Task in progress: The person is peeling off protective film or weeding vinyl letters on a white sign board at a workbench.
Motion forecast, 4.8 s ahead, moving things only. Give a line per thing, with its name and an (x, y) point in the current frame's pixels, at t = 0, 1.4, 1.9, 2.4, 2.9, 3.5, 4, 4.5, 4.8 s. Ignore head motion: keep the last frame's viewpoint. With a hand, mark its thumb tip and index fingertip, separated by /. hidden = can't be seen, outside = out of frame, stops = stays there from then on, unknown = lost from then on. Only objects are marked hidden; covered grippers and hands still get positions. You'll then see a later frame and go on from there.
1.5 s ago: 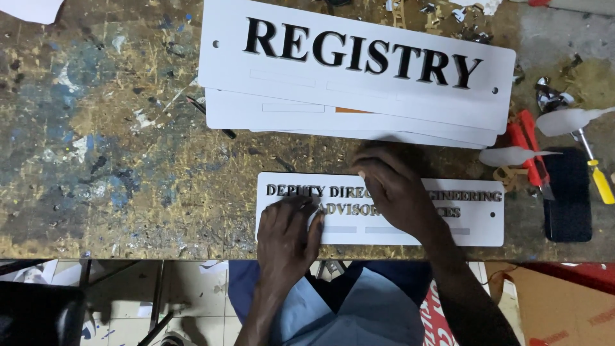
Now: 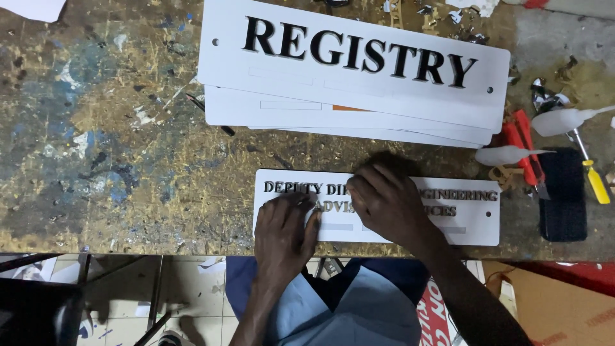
right hand: (346, 189)/(354, 190) (358, 188)/(362, 194) (368, 160)/(365, 161) (370, 155)/(361, 156) (367, 192)/(357, 187) (368, 198)/(358, 190) (368, 196)/(358, 190) (377, 189)/(356, 188) (380, 188)/(358, 188)

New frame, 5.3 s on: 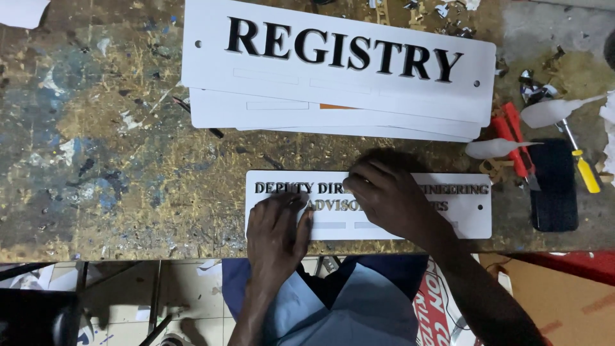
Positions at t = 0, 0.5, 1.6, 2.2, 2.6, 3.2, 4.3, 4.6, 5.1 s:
right hand: (356, 190)/(346, 187) (348, 185)/(349, 183) (355, 158)/(350, 159) (360, 185)/(352, 180) (375, 185)/(351, 185) (362, 174)/(355, 170) (348, 183)/(353, 184) (351, 181)/(356, 184) (359, 153)/(352, 152)

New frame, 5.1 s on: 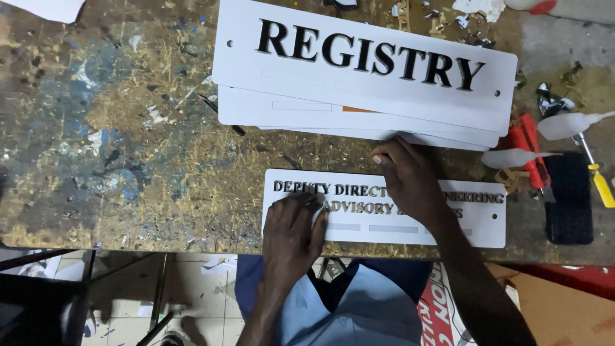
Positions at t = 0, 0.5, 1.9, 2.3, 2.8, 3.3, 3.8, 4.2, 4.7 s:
right hand: (378, 158)/(371, 157) (376, 174)/(371, 169) (383, 183)/(385, 186) (380, 188)/(376, 181) (379, 186)/(381, 186) (372, 179)/(376, 178) (387, 160)/(390, 171) (385, 162)/(374, 154) (383, 158)/(376, 156)

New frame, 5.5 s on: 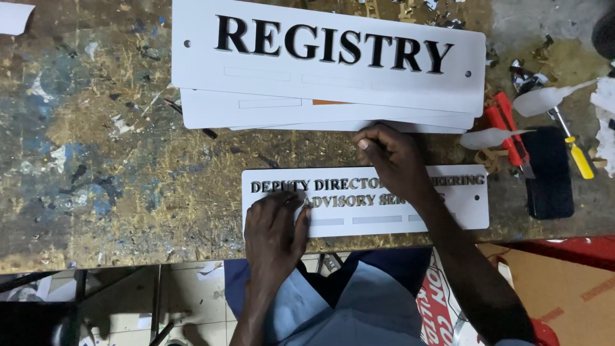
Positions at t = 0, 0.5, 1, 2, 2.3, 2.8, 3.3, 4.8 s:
left hand: (307, 211)/(302, 201) (308, 210)/(302, 199) (309, 210)/(305, 199) (310, 209)/(305, 200) (310, 209)/(305, 200) (310, 208)/(304, 199) (308, 209)/(304, 199) (360, 202)/(350, 190)
right hand: (363, 143)/(354, 142) (374, 176)/(354, 171) (366, 177)/(352, 173) (351, 177)/(355, 178) (352, 182)/(358, 181) (376, 161)/(370, 160) (367, 142)/(363, 140) (362, 183)/(364, 180)

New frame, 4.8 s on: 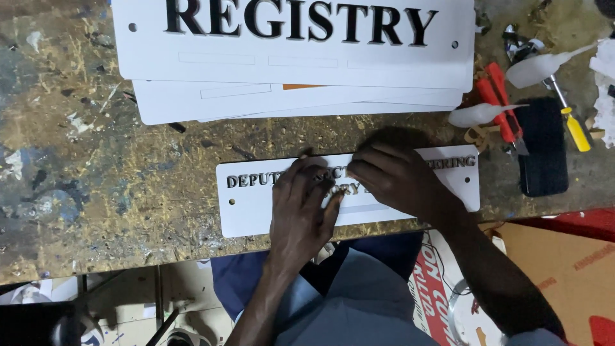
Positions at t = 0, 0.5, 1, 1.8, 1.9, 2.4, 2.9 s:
right hand: (345, 174)/(347, 170) (361, 175)/(354, 172) (362, 174)/(351, 171) (361, 174)/(352, 171) (360, 175)/(352, 172) (351, 175)/(352, 167) (347, 174)/(350, 170)

